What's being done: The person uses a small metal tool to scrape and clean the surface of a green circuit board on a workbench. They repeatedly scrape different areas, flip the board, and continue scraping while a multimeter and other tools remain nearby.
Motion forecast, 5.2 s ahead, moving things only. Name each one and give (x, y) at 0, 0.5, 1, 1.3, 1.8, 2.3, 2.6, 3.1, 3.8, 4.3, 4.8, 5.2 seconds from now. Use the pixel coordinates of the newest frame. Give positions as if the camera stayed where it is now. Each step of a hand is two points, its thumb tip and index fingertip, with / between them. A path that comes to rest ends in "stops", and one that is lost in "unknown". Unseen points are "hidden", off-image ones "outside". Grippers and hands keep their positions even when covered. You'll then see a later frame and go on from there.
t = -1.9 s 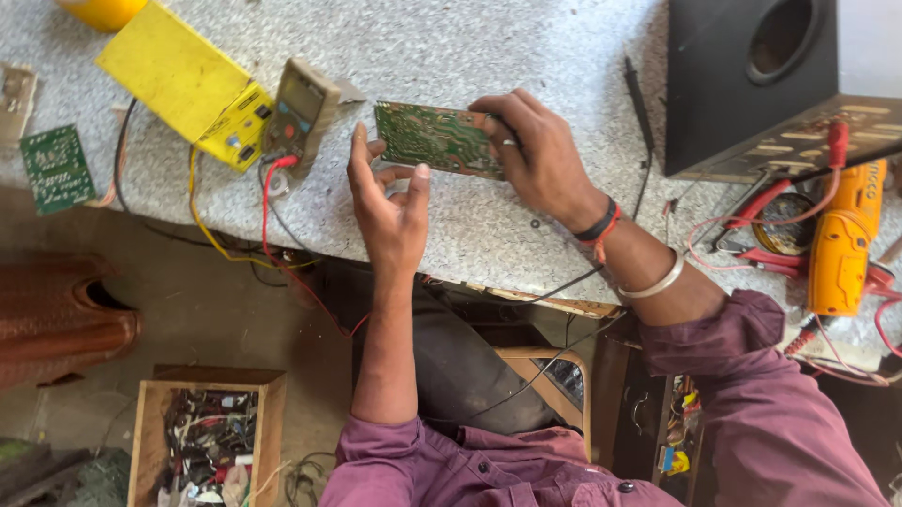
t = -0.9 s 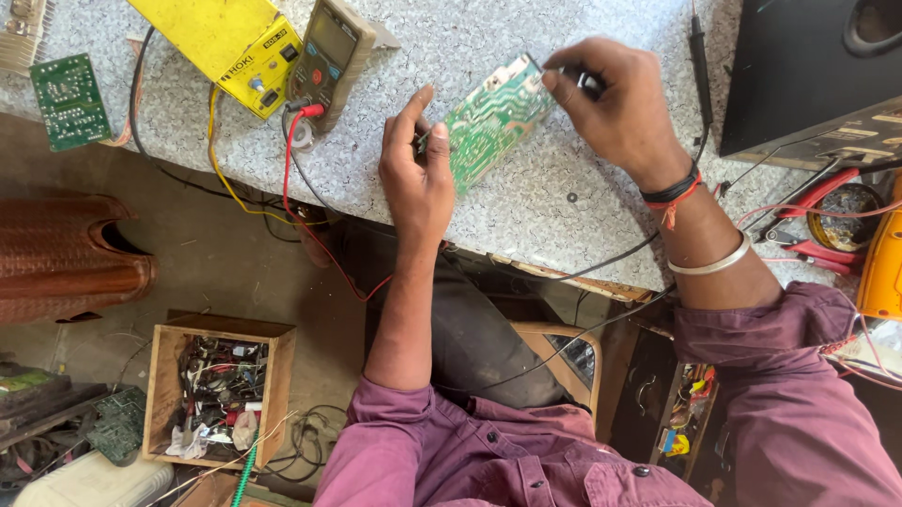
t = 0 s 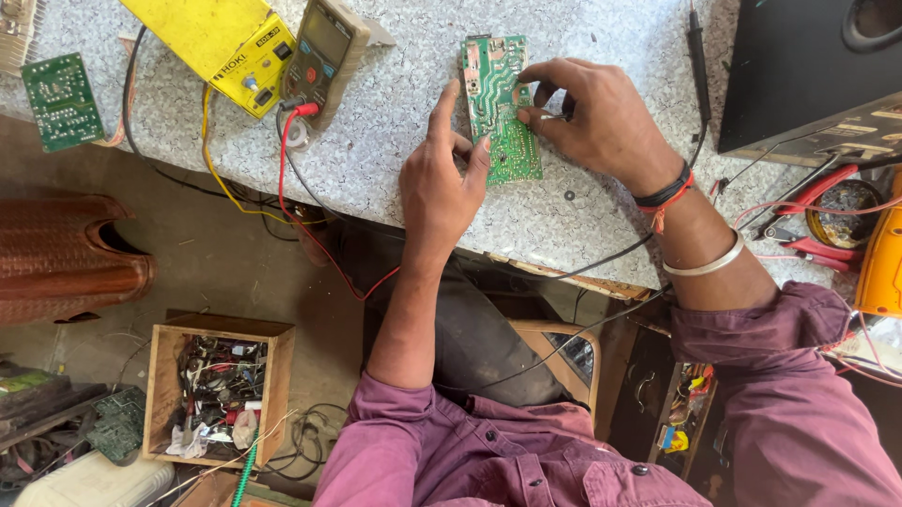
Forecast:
long green circuit board: (502, 108) (507, 107) (503, 94) (493, 92) (490, 95) (486, 95) (487, 94) (489, 94) (498, 93) stops
left hand: (489, 145)/(447, 83) (536, 195)/(471, 83) (516, 174)/(478, 95) (512, 170)/(446, 81) (514, 172)/(449, 78) (514, 173)/(449, 80) (515, 170)/(450, 79) (515, 173)/(457, 80) (528, 170)/(463, 82) stops
right hand: (524, 117)/(523, 79) (550, 106)/(515, 78) (540, 105)/(524, 97) (532, 118)/(514, 105) (523, 113)/(502, 108) (523, 116)/(500, 113) (520, 116)/(502, 114) (526, 113)/(503, 110) (517, 112)/(498, 114) (527, 115)/(505, 112) stops

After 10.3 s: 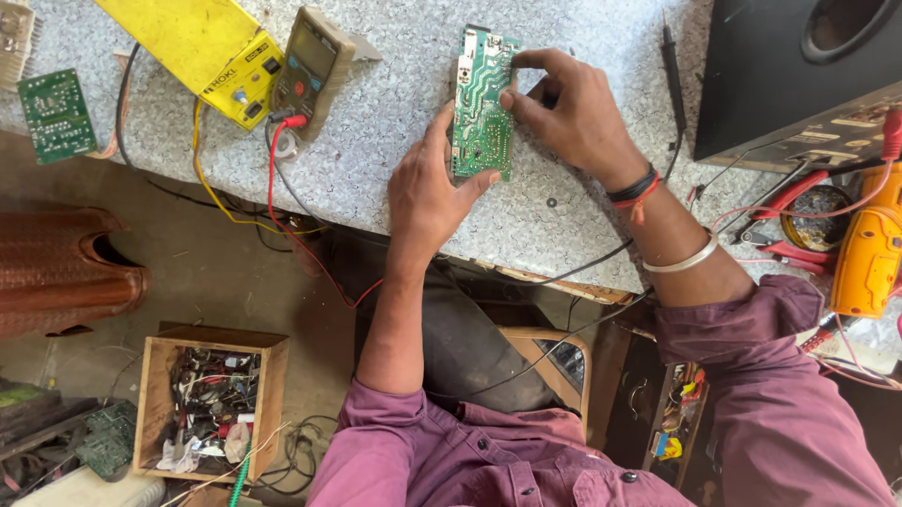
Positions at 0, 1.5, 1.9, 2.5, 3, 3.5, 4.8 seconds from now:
long green circuit board: (485, 103) (461, 103) (450, 97) (454, 124) (472, 143) (465, 118) (471, 112)
small metal scraping tool with yellowish handle: hidden (507, 112) hidden hidden hidden hidden (536, 95)
left hand: (501, 177)/(448, 101) (474, 183)/(424, 106) (483, 177)/(432, 142) (432, 145)/(376, 100) (412, 146)/(379, 115) (426, 159)/(377, 99) (454, 146)/(438, 124)
right hand: (507, 100)/(520, 64) (482, 125)/(503, 61) (491, 108)/(488, 48) (485, 108)/(471, 88) (496, 99)/(500, 76) (494, 106)/(510, 85) (510, 95)/(514, 33)

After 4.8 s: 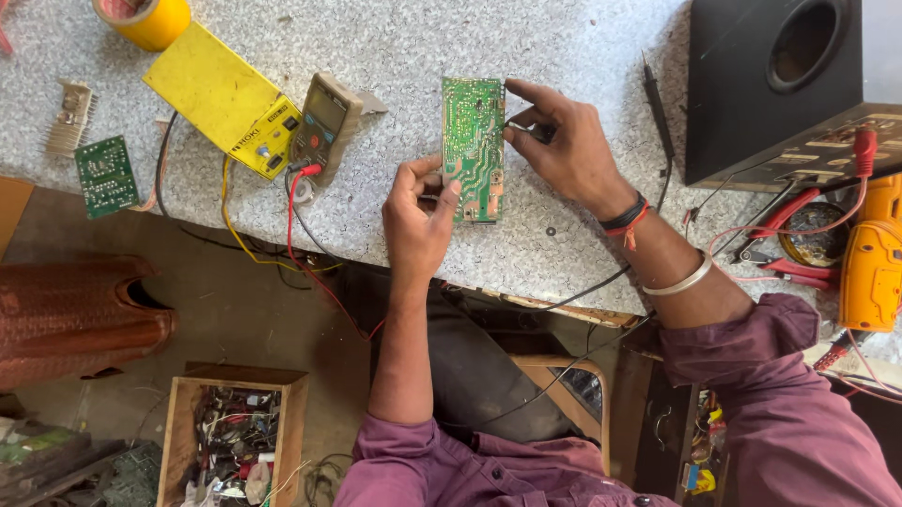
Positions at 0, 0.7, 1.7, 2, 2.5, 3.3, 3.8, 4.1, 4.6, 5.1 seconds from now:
long green circuit board: (472, 149) (474, 156) (474, 163) (477, 162) (461, 156) (472, 154) (492, 150) (493, 162) (483, 146) (473, 161)
small metal scraping tool with yellowish handle: (533, 131) (544, 115) (571, 114) (537, 141) (504, 168) (524, 178) (521, 162) (512, 161) (557, 123) (571, 104)
left hand: (458, 182)/(442, 162) (464, 174)/(448, 180) (466, 174)/(451, 179) (472, 178)/(451, 173) (458, 178)/(412, 145) (463, 193)/(409, 134) (482, 211)/(454, 182) (504, 237)/(463, 168) (506, 221)/(455, 151) (504, 201)/(438, 134)
right hand: (508, 132)/(508, 78) (545, 113)/(530, 78) (528, 96)/(511, 118) (498, 150)/(504, 130) (481, 207)/(469, 136) (503, 186)/(491, 167) (523, 141)/(505, 120) (488, 177)/(486, 141) (530, 106)/(488, 130) (550, 74)/(508, 119)

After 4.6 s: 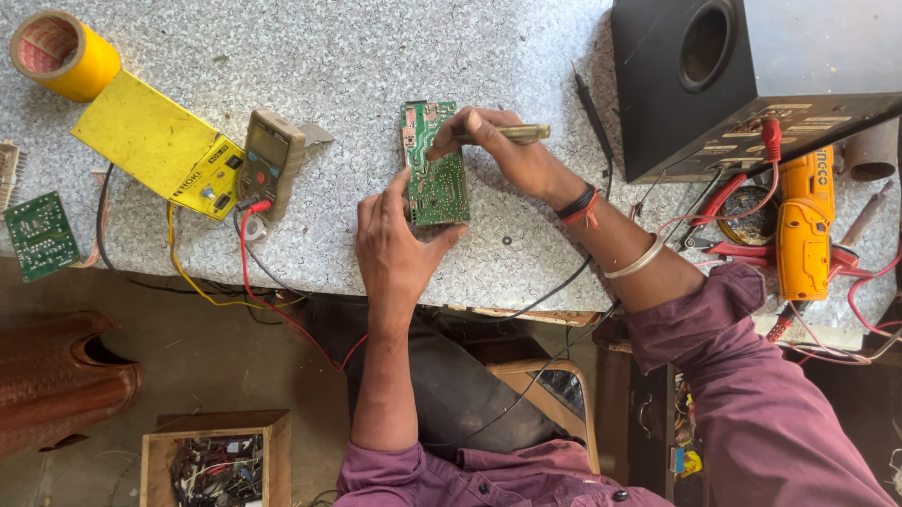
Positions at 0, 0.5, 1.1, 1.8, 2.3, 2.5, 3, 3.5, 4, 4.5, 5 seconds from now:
long green circuit board: (435, 162) (427, 177) (417, 169) (416, 169) (406, 168) stops
small metal scraping tool with yellowish handle: (502, 134) (514, 114) (503, 128) (504, 142) (499, 145) (496, 148) (496, 153) (493, 154) stops
left hand: (467, 232)/(408, 169) (462, 214)/(389, 154) (477, 222)/(398, 162) (474, 224)/(396, 160) (471, 220)/(384, 158) stops
right hand: (473, 120)/(438, 146) (490, 87)/(457, 134) (465, 149)/(462, 142) (471, 170)/(465, 165) (466, 173)/(459, 164) (464, 173)/(455, 163) (466, 176)/(459, 168) (459, 176)/(457, 165) (451, 175)/(453, 164) (449, 175)/(451, 164) (457, 178)/(454, 169)

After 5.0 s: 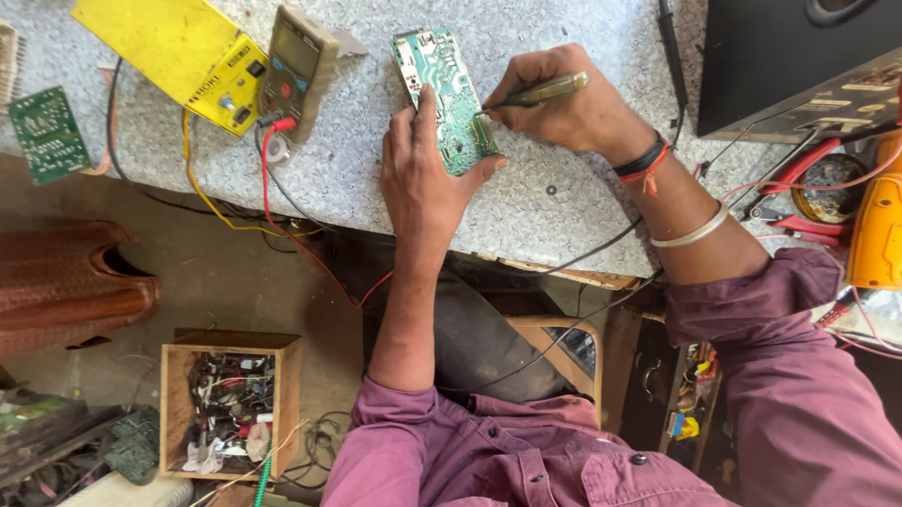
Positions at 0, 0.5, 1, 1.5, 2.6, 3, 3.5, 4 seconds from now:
long green circuit board: (445, 101) (444, 101) (419, 116) (388, 118) (422, 120) stops
small metal scraping tool with yellowish handle: (536, 94) (533, 90) (498, 102) (459, 108) (497, 112) stops
left hand: (504, 165)/(424, 86) (502, 166)/(422, 85) (475, 179)/(404, 102) (439, 183)/(382, 115) (472, 185)/(417, 111) (476, 184)/(418, 111) (475, 183)/(419, 111) (482, 179)/(424, 107)
right hand: (498, 117)/(497, 106) (490, 114)/(491, 101) (461, 124)/(461, 107) (425, 128)/(427, 115) (460, 127)/(463, 118) stops

